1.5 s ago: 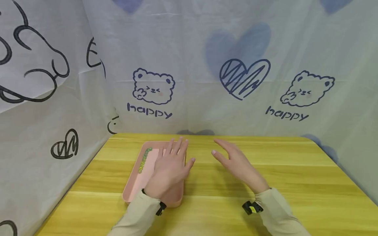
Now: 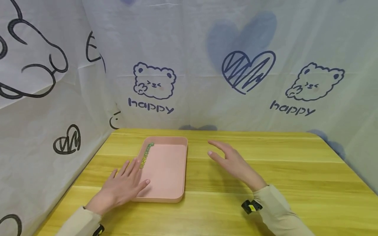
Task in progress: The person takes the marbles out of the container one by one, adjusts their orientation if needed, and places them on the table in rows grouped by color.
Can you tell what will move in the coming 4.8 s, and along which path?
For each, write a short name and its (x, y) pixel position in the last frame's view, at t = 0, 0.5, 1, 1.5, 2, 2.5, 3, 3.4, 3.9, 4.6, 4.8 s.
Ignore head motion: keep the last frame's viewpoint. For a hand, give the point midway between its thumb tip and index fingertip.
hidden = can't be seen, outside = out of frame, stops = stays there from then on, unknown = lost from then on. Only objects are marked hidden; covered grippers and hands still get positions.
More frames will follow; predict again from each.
right hand: (206, 145) (198, 146) (187, 144) (175, 142) (166, 140) (160, 137) (153, 138) (152, 142) stops

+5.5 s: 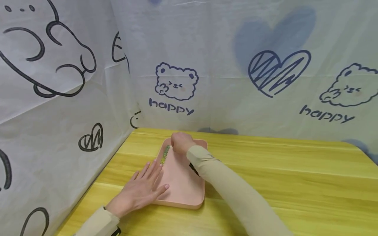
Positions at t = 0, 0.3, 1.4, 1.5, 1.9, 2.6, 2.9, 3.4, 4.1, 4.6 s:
green glass marble: hidden hidden (187, 148) (190, 149) (200, 150) (219, 151) (232, 154) (248, 158) (268, 167) (272, 168)
right hand: (174, 146) (176, 146) (185, 147) (187, 148) (197, 150) (215, 150) (227, 152) (243, 158) (262, 166) (267, 166)

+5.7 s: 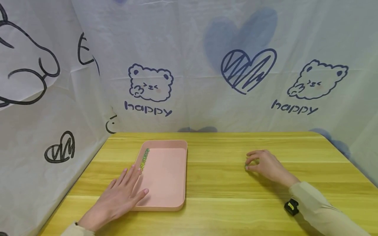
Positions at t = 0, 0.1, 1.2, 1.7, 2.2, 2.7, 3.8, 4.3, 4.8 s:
right hand: (241, 164) (241, 165) (240, 166) (238, 165) (224, 158) (200, 153) (161, 147) (147, 145) (144, 150)

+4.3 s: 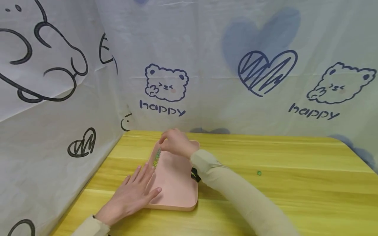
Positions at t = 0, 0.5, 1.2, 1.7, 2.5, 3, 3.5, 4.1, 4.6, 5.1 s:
green glass marble: hidden hidden hidden hidden hidden hidden hidden (172, 153) (184, 154) (198, 155)
right hand: (160, 144) (157, 149) (157, 152) (157, 153) (160, 155) (161, 153) (164, 150) (172, 151) (184, 152) (197, 154)

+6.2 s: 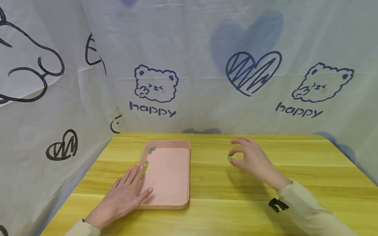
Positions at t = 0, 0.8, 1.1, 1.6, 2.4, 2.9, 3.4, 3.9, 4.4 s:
green glass marble: (230, 158) (259, 165) (262, 169) (262, 170) (262, 172) (262, 171) hidden hidden hidden
right hand: (225, 157) (253, 164) (257, 167) (256, 168) (256, 169) (256, 169) (253, 166) (232, 157) (208, 149)

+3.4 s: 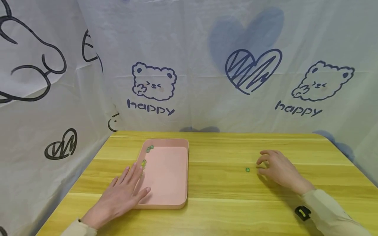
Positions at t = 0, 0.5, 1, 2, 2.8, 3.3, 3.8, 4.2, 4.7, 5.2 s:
right hand: (252, 165) (231, 157) (206, 149) (160, 142) (150, 145) (148, 148) (147, 150) (147, 149) (150, 148) (151, 146)

